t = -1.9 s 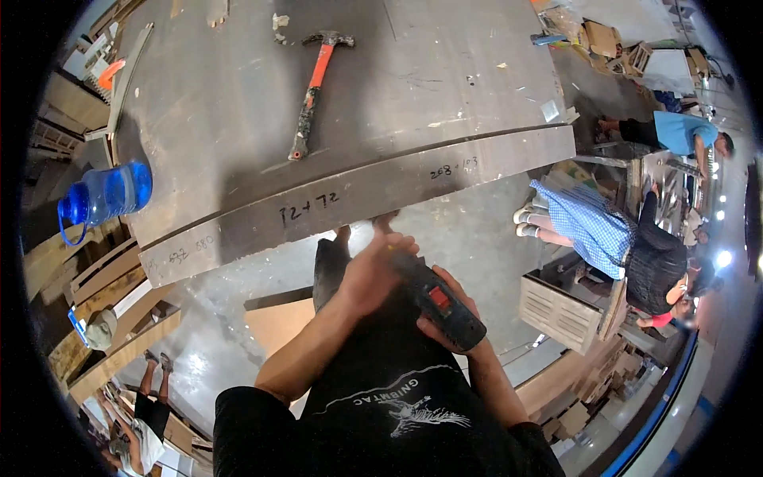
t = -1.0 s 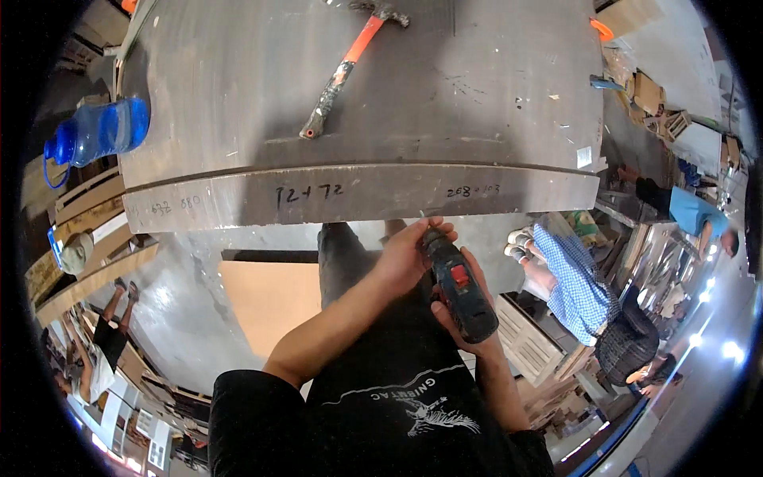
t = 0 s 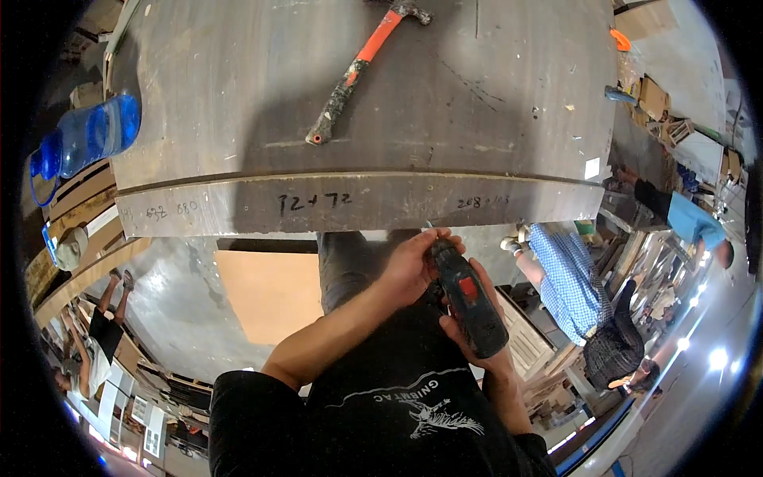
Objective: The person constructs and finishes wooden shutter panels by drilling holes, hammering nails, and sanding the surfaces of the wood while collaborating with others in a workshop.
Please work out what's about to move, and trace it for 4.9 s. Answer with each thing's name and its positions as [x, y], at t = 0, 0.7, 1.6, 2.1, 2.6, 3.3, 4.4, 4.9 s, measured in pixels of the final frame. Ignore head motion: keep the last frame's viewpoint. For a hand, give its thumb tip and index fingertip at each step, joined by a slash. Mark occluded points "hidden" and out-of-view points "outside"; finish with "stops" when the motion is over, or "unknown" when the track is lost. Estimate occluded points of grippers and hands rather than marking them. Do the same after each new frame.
black and red cordless drill: [470, 298] [474, 292] [472, 288] [470, 287] [474, 288] [473, 286] [479, 283] [470, 285]
left hand: [430, 231]/[448, 232] [433, 237]/[458, 242] [449, 271]/[482, 278] [444, 266]/[479, 277] [450, 268]/[478, 284] [449, 266]/[477, 278] [461, 267]/[488, 279] [454, 263]/[475, 279]
right hand: [443, 316]/[473, 261] [443, 313]/[476, 254] [441, 311]/[475, 254] [439, 308]/[473, 249] [441, 307]/[473, 250] [443, 309]/[471, 250] [457, 307]/[475, 240] [468, 304]/[467, 237]

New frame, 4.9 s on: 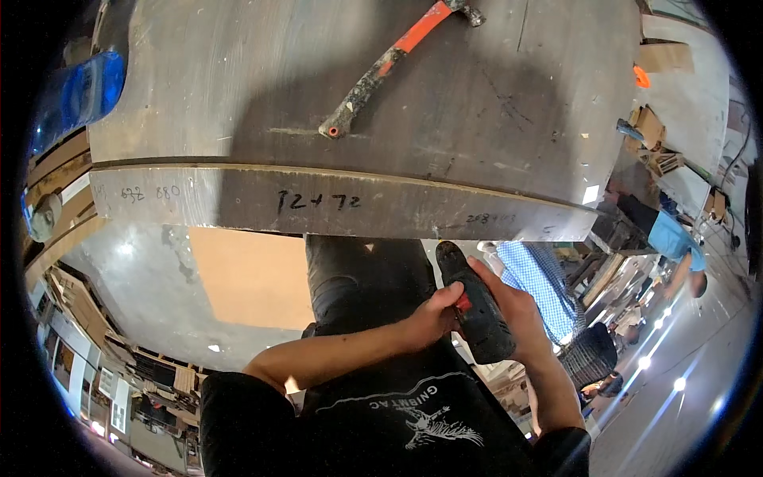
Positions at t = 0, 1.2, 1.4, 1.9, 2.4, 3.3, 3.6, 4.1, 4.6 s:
black and red cordless drill: [476, 305] [489, 331] [493, 322] [485, 309] [470, 315] [496, 281] [484, 292] stops
left hand: [463, 282]/[479, 298] [351, 253]/[346, 246] [359, 218]/[367, 207] [359, 202]/[374, 184] [362, 198]/[377, 183] [452, 281]/[467, 274] [455, 270]/[479, 277] [460, 268]/[490, 275] [461, 267]/[488, 272]
right hand: [471, 323]/[479, 258] [470, 346]/[493, 300] [475, 342]/[496, 292] [468, 336]/[486, 285] [448, 339]/[468, 285] [472, 302]/[478, 283] [456, 317]/[484, 271] [461, 319]/[491, 265] [458, 320]/[493, 262]

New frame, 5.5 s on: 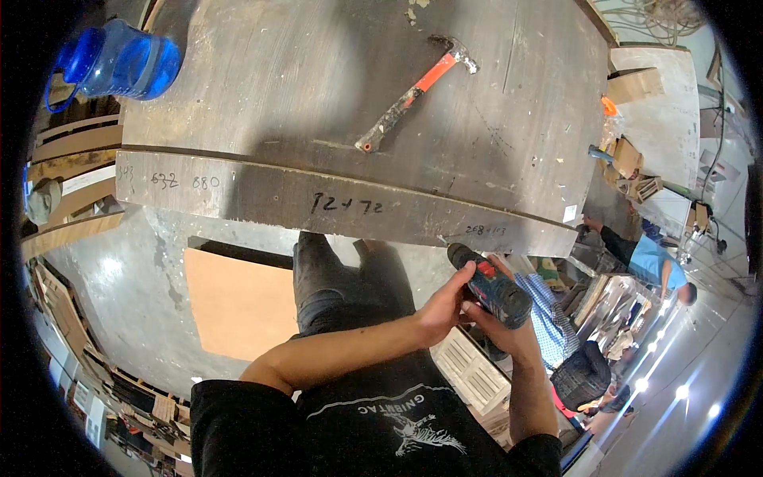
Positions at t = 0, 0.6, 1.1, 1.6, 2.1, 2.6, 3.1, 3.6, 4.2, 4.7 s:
right hand: [466, 307]/[492, 261] [465, 310]/[490, 261] [465, 314]/[490, 260] [457, 322]/[472, 289] [461, 316]/[488, 259] [465, 316]/[484, 261] [467, 312]/[481, 259] [462, 317]/[482, 261] [475, 311]/[480, 253] [464, 311]/[485, 253]

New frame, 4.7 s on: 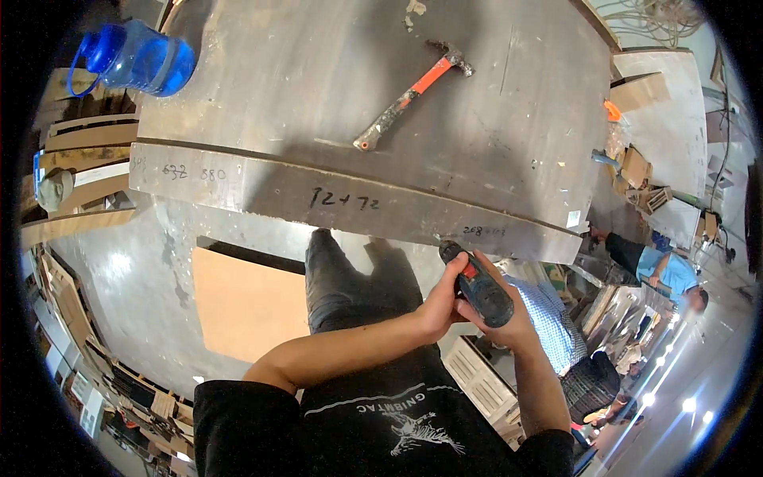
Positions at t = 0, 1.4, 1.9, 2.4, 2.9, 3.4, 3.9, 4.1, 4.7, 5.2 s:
black and red cordless drill: [479, 286] [482, 325] [470, 336] [466, 322] [469, 289] [475, 292] stops
left hand: [460, 252]/[488, 274] [416, 249]/[431, 232] [421, 248]/[429, 234] [425, 236]/[431, 226] [443, 265]/[450, 266] [452, 272]/[460, 275] [457, 264]/[466, 267] [451, 259]/[467, 265] [462, 251]/[492, 268] [465, 253]/[490, 269]
right hand: [458, 310]/[481, 252] [473, 330]/[469, 318] [456, 339]/[451, 331] [446, 331]/[450, 315] [450, 299]/[453, 291] [457, 303]/[463, 290] [462, 300]/[467, 286] [463, 303]/[475, 261] [480, 312]/[474, 249] [482, 309]/[474, 250]

